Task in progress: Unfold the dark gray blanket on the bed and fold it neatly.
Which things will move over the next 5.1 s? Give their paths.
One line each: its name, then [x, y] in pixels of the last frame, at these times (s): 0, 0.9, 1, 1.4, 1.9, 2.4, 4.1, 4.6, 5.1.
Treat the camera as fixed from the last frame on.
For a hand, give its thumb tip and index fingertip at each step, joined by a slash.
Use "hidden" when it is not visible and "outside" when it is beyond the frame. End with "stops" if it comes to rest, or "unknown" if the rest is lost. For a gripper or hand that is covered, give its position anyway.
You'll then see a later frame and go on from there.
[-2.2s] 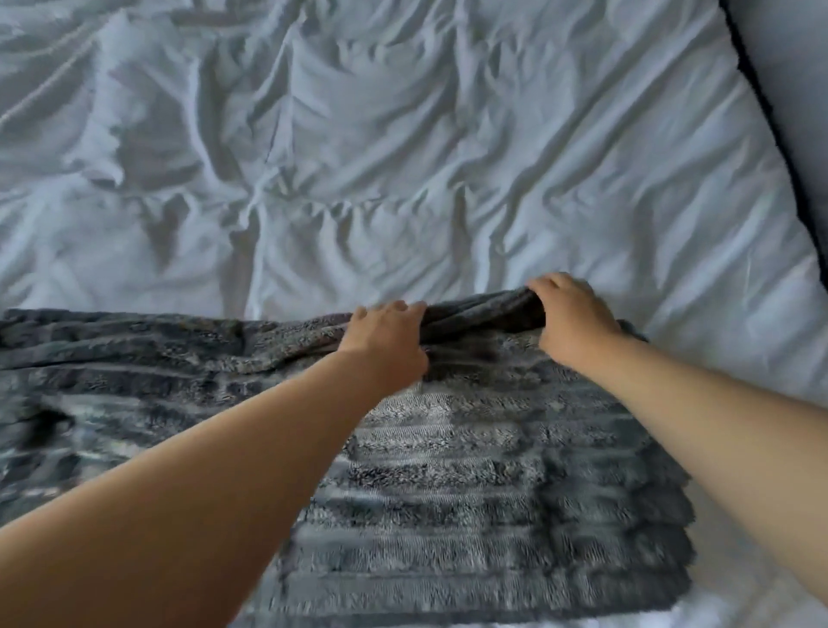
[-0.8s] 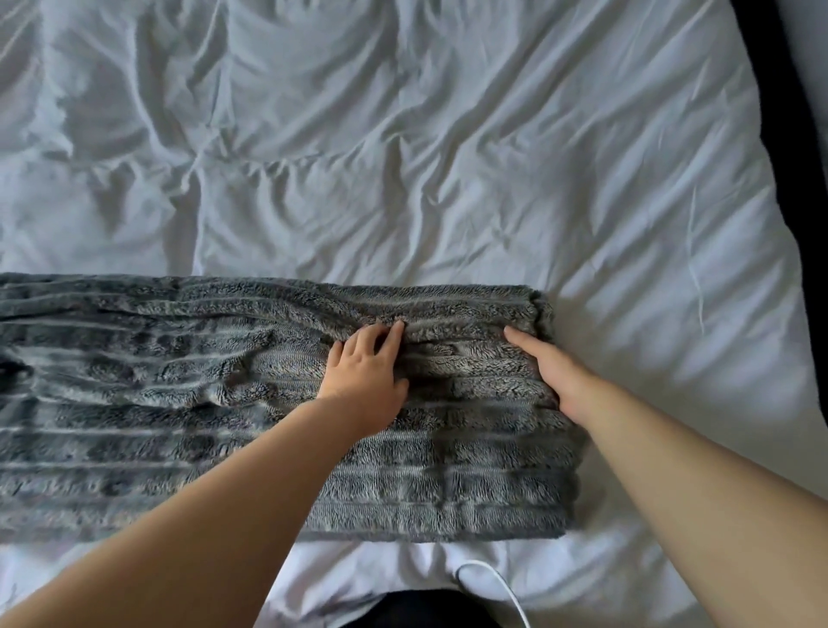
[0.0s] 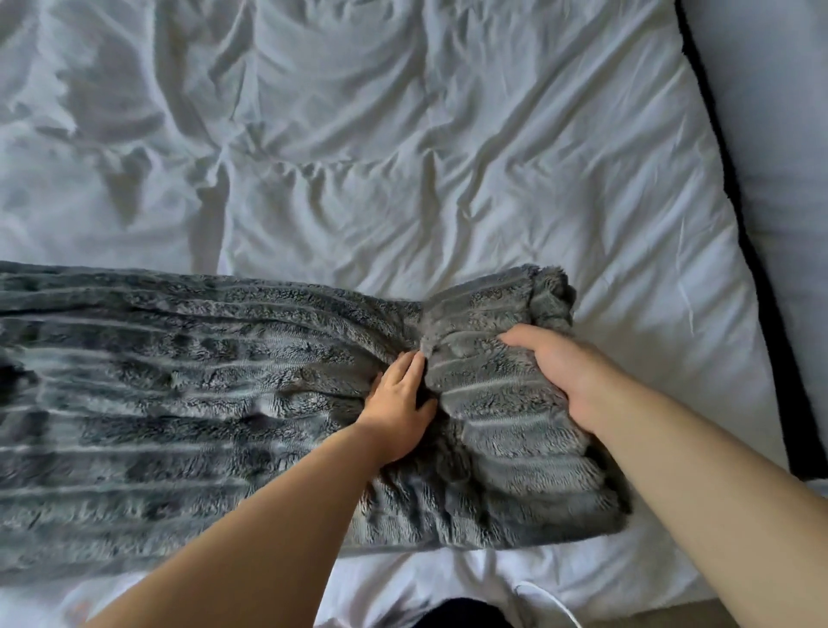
dark gray ribbed blanket: [291, 414] [119, 442] [132, 455] [179, 429] [209, 442] [188, 445] [174, 408] [223, 411] [9, 447]
left hand: [434, 396]/[419, 344] [282, 394]/[236, 401] [327, 392]/[237, 388] [263, 493]/[240, 457] [268, 559]/[265, 544] [309, 387]/[214, 374] [259, 353]/[255, 309] [215, 344]/[211, 309] outside
right hand: [495, 333]/[506, 342] [255, 341]/[251, 348] [274, 350]/[266, 363] [311, 337]/[313, 332] [279, 336]/[305, 337] [270, 335]/[306, 321] [335, 338]/[378, 310] [267, 408]/[273, 345] outside/[58, 258]

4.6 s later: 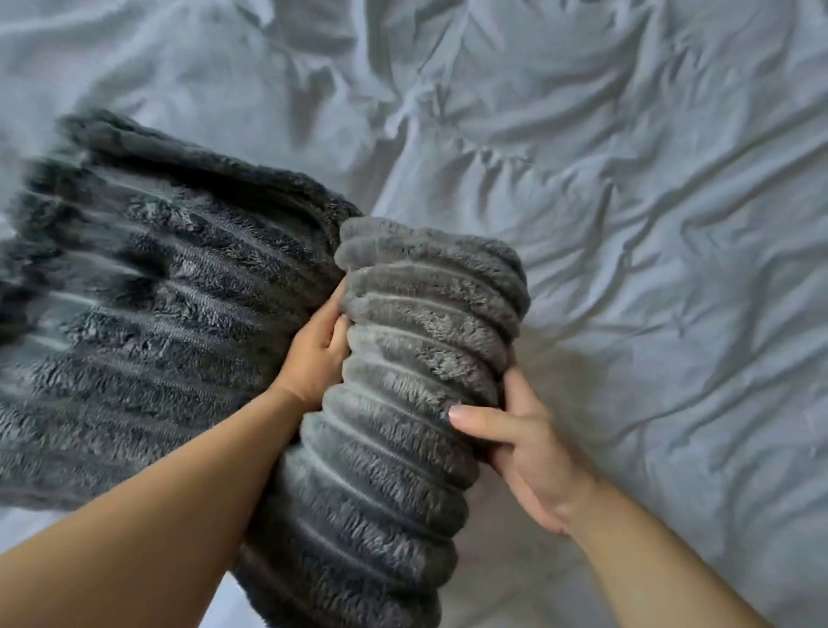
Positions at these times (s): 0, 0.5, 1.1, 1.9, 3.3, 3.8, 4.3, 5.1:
dark gray ribbed blanket: [362, 395] [138, 361] [20, 340] [75, 321] [101, 302] [84, 307] [49, 318] [69, 344]
left hand: [354, 311]/[369, 273] [98, 365]/[85, 381] outside outside outside outside outside outside
right hand: [446, 421]/[448, 344] [87, 272]/[265, 164] outside [65, 177]/[59, 130] [76, 172]/[92, 143] [38, 156]/[43, 103] [32, 135]/[148, 153] [152, 256]/[228, 296]

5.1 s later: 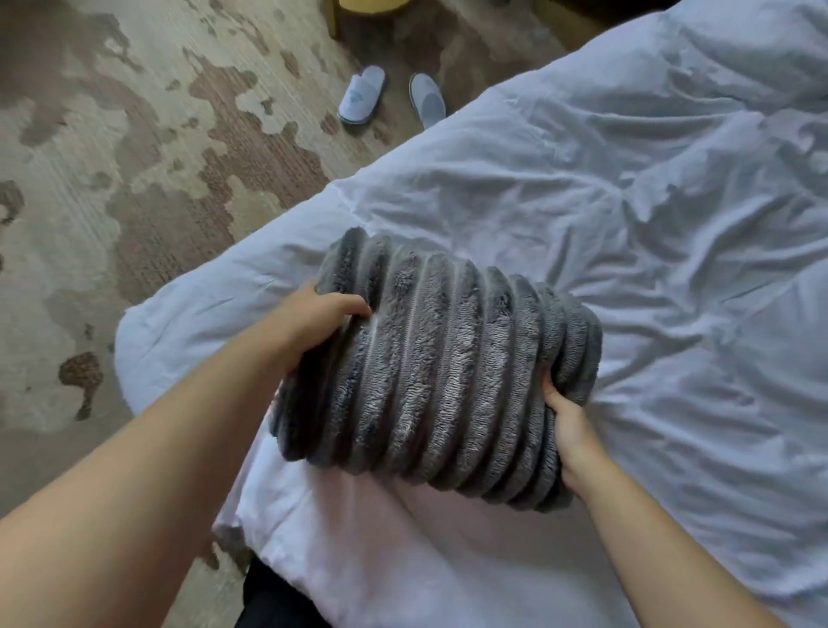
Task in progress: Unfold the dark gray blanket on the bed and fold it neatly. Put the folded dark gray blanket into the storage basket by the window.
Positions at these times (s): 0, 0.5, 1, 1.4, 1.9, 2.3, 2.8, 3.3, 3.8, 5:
dark gray ribbed blanket: [437, 369] [444, 375] [432, 360] [434, 353] [436, 345] [433, 360] [454, 379] [448, 345] [449, 345] [433, 358]
left hand: [368, 314]/[359, 296] [411, 295]/[399, 252] [394, 306]/[387, 275] [400, 299]/[394, 269] [402, 295]/[396, 266] [405, 287]/[399, 256] [448, 358]/[455, 316] [444, 329]/[449, 294] [444, 329]/[448, 296] [357, 310]/[367, 309]
right hand: [529, 364]/[508, 385] [502, 304]/[522, 262] [487, 318]/[505, 290] [490, 306]/[506, 290] [485, 306]/[502, 290] [493, 306]/[510, 283] [484, 346]/[509, 300] [467, 319]/[491, 292] [467, 319]/[490, 292] [525, 349]/[507, 344]

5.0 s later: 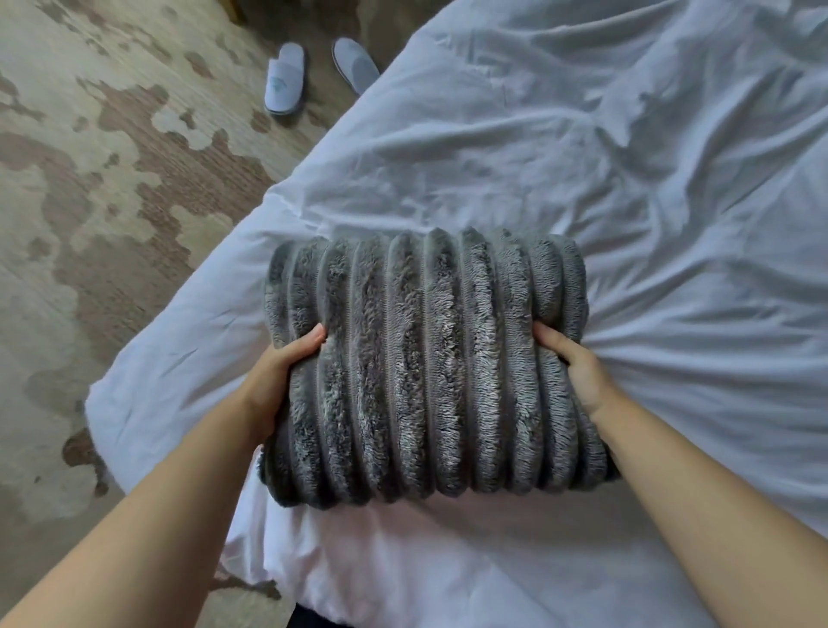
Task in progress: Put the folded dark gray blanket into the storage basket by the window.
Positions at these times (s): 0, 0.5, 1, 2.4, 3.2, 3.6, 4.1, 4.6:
dark gray ribbed blanket: [430, 365] outside hidden hidden outside outside outside outside
left hand: [331, 337]/[344, 327] [158, 578]/[253, 545] unknown
right hand: [527, 329]/[506, 328] outside/[685, 555] unknown

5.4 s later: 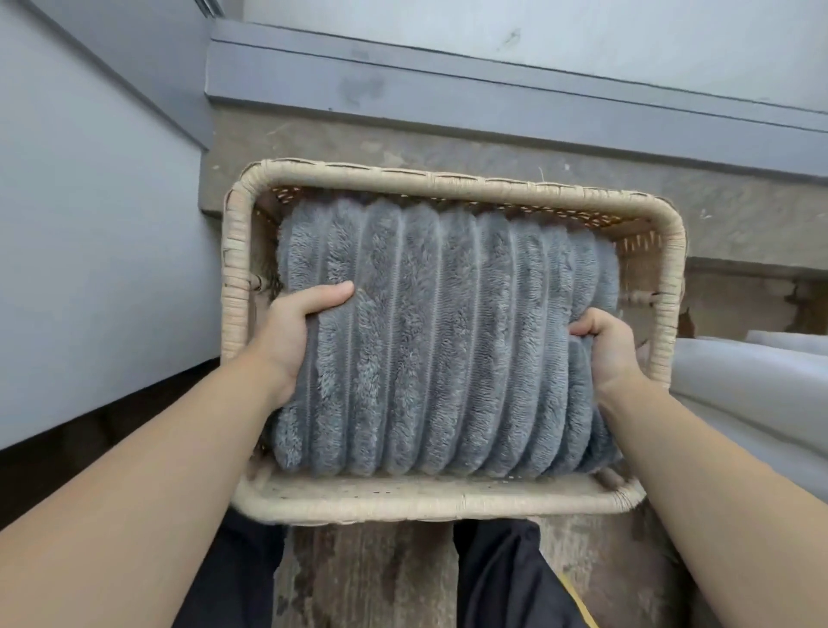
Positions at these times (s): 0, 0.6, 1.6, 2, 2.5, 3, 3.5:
dark gray ribbed blanket: [442, 339] [430, 329] [429, 330] [422, 323] [419, 320] [429, 323] [418, 318]
left hand: [358, 296]/[371, 301] [359, 293]/[361, 298] [371, 383]/[379, 269] [371, 366]/[370, 263] [370, 359]/[371, 265] [360, 373]/[322, 293] [382, 307]/[317, 302]
right hand: [569, 333]/[580, 339] [511, 326]/[509, 315] [474, 393]/[492, 280] [458, 375]/[476, 274] [458, 358]/[474, 276] [479, 379]/[535, 314] [466, 322]/[516, 321]

